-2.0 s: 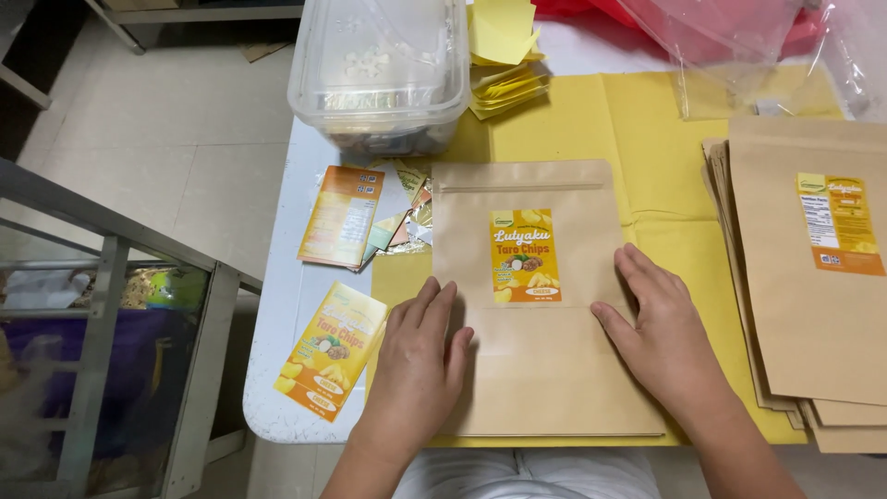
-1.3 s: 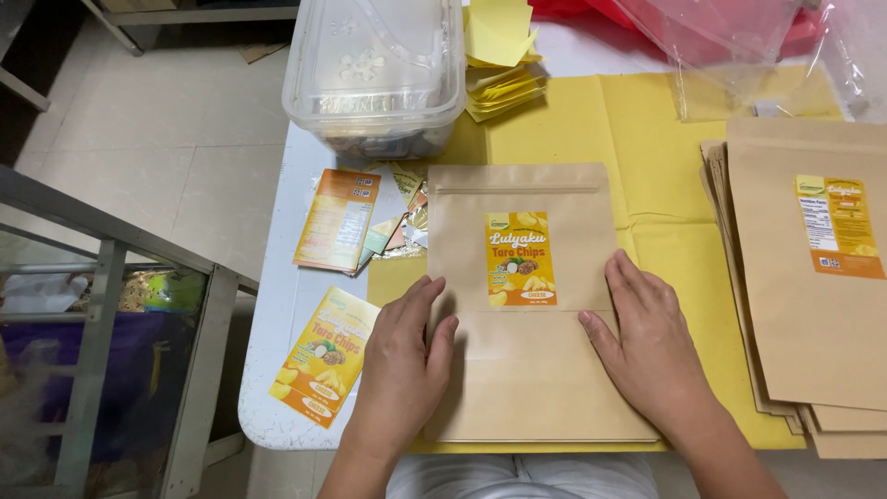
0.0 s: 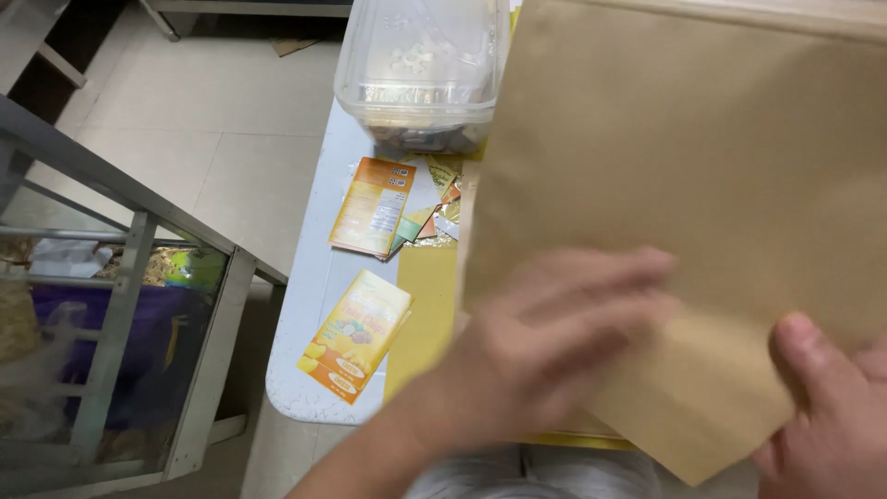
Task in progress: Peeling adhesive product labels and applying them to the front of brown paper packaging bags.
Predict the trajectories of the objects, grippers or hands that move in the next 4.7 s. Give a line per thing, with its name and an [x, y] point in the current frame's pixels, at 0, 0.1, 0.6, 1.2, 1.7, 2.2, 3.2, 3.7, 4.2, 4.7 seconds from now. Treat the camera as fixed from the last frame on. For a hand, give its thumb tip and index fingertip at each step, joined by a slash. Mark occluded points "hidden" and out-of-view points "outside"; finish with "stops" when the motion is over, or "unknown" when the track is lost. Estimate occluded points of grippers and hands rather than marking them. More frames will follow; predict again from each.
brown paper pouch: [693, 194] [670, 210] [571, 300] [571, 300] [561, 299] stops
orange nutrition facts label: [373, 207] [373, 207] [374, 204] [378, 192] [588, 244] [581, 259] [588, 282] [591, 283] stops
left hand: [604, 324]/[636, 298] [452, 234]/[466, 212] [362, 231]/[340, 216] [352, 219]/[350, 233] [557, 213]/[561, 205] [546, 229]/[549, 225] [552, 245]/[554, 249] stops
right hand: [769, 330]/[735, 336] [743, 294]/[734, 284] [634, 291]/[678, 237] [631, 297]/[648, 248] [581, 232]/[582, 197] [563, 240]/[579, 225] [556, 256]/[558, 243] [559, 254]/[560, 241] [566, 244]/[563, 234] [565, 250]/[562, 239]

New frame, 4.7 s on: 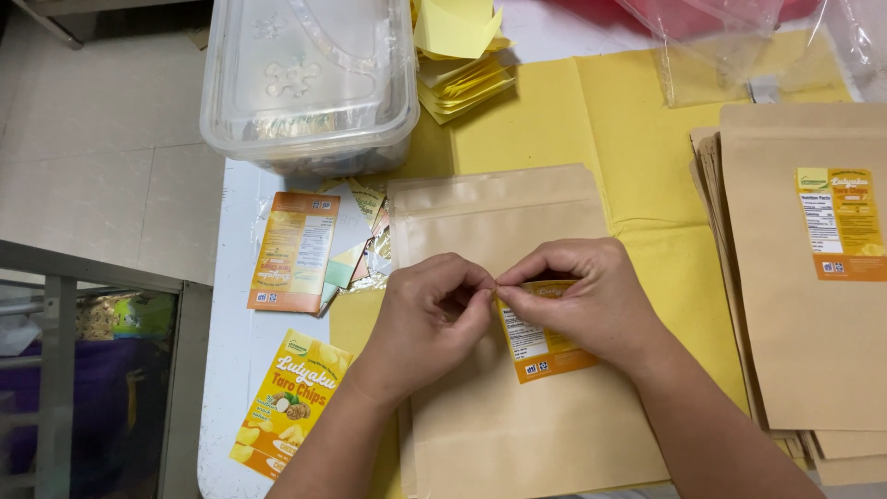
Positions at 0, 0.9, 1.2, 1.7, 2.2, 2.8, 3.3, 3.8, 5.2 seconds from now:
orange nutrition facts label: [545, 328] [550, 334] [550, 334] [550, 335] [541, 329] [508, 259] [501, 230] [500, 229] [503, 293]
yellow label backing paper: hidden hidden hidden hidden hidden [497, 251] [469, 229] [464, 212] hidden
left hand: [486, 292]/[492, 297] [493, 307]/[500, 310] [492, 306]/[499, 311] [492, 309]/[499, 313] [486, 297]/[494, 300] [481, 289]/[487, 292] [457, 254]/[460, 265] [491, 264]/[488, 233] [467, 283]/[462, 272]
right hand: [505, 298]/[500, 285] [508, 313]/[503, 294] [508, 314]/[503, 295] [508, 315]/[503, 296] [498, 307]/[503, 269] [511, 281]/[514, 246] [523, 253]/[513, 242] [524, 247]/[504, 227] [525, 270]/[542, 246]

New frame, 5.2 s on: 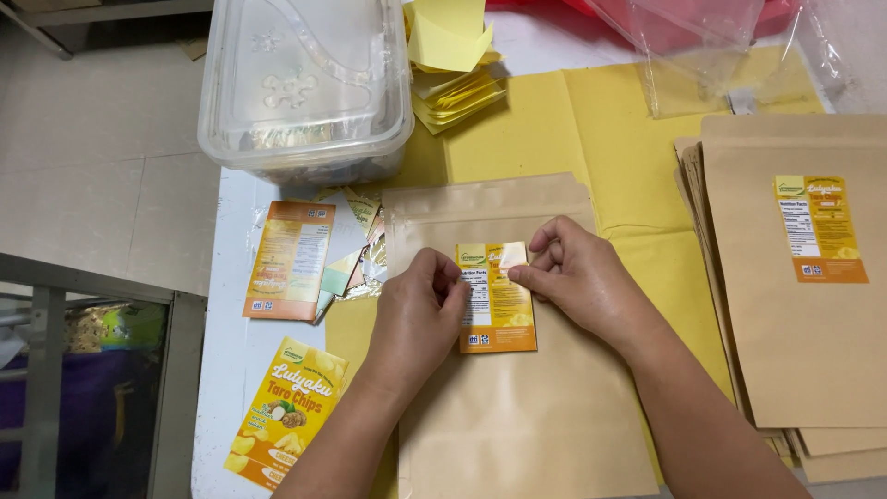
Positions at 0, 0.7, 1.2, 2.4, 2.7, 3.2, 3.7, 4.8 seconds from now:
orange nutrition facts label: [496, 298] [496, 304] [494, 304] [497, 303] [494, 302] [493, 272] [494, 304] [809, 245]
yellow label backing paper: hidden hidden hidden hidden hidden hidden [509, 403] [466, 58]
left hand: [460, 288]/[455, 278] [458, 292]/[463, 283] [458, 294]/[463, 275] [462, 303]/[480, 264] [437, 308]/[447, 268] [456, 343]/[470, 319] [472, 462]/[478, 466] [469, 159]/[478, 144]
right hand: [517, 275]/[533, 252] [514, 286]/[515, 277] [516, 286]/[503, 276] [519, 294]/[509, 262] [526, 281]/[522, 264] [470, 232]/[454, 251] [466, 260]/[460, 257] [553, 306]/[533, 265]

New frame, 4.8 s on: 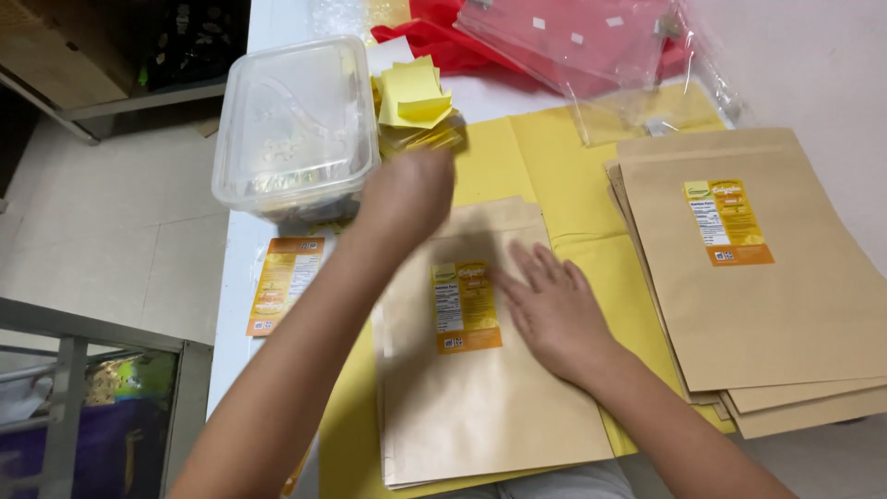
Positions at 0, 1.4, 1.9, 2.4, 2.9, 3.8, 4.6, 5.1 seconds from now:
yellow taro chips label: [283, 419] [283, 419] [288, 415] [232, 433] [428, 328] [488, 318] stops
left hand: [429, 191]/[436, 179] [257, 402]/[235, 373] [289, 422]/[250, 406] [221, 439]/[200, 423] [391, 340]/[391, 337] [444, 293]/[452, 294] stops

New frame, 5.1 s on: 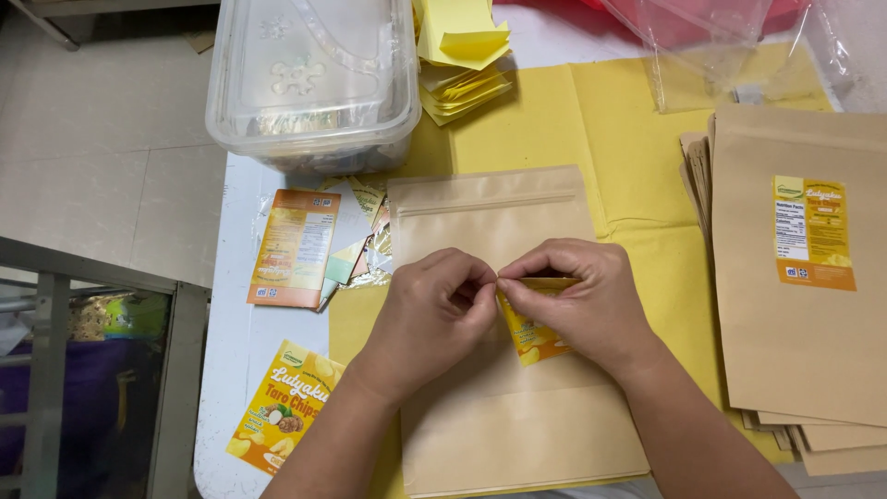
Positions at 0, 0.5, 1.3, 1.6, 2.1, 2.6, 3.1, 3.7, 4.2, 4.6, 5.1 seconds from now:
yellow taro chips label: [539, 317] [543, 320] [549, 324] [549, 322] [545, 321] [546, 320] [544, 320] [544, 319] [539, 320] [542, 321] [521, 277]
left hand: [490, 288]/[492, 289] [490, 293]/[494, 298] [494, 303]/[498, 306] [496, 300]/[500, 305] [495, 294]/[494, 301] [493, 295]/[495, 305] [493, 297]/[497, 302] [493, 294]/[495, 296] [488, 289]/[492, 294] [492, 296]/[499, 301] [500, 289]/[506, 294]
right hand: [505, 287]/[504, 279] [507, 296]/[504, 285] [511, 305]/[506, 290] [513, 305]/[508, 290] [509, 300]/[506, 287] [509, 304]/[508, 290] [509, 304]/[508, 291] [510, 298]/[509, 285] [505, 292]/[504, 283] [510, 305]/[510, 292] [509, 301]/[538, 232]

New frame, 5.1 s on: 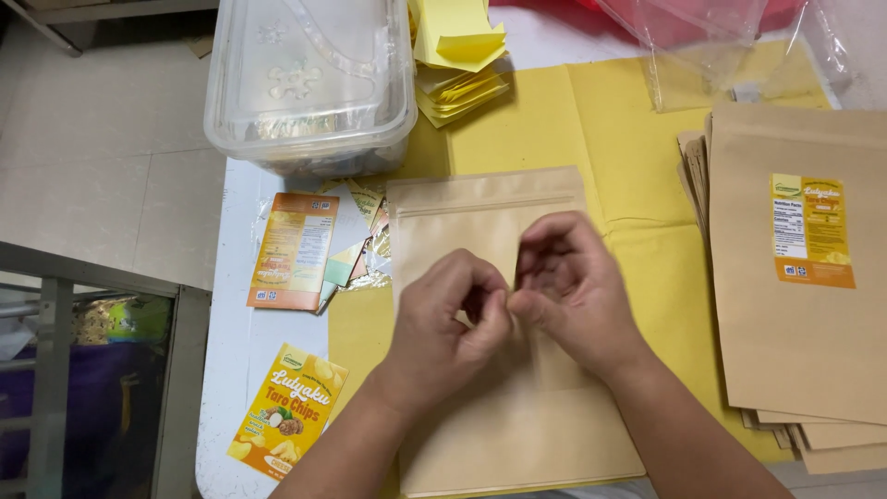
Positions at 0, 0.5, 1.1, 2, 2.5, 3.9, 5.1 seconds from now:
yellow taro chips label: [516, 277] [493, 242] [495, 233] [500, 287] [493, 274] stops
left hand: [495, 290]/[500, 294] [470, 271]/[475, 272] [467, 250]/[472, 241] [485, 270]/[485, 269] [463, 272]/[439, 243] [476, 314]/[476, 281] [483, 322]/[482, 262]
right hand: [504, 301]/[533, 232] [505, 273]/[511, 257] [514, 252]/[500, 235] [489, 261]/[494, 261] [499, 281]/[523, 211] [512, 321]/[527, 254] [505, 305]/[493, 272]

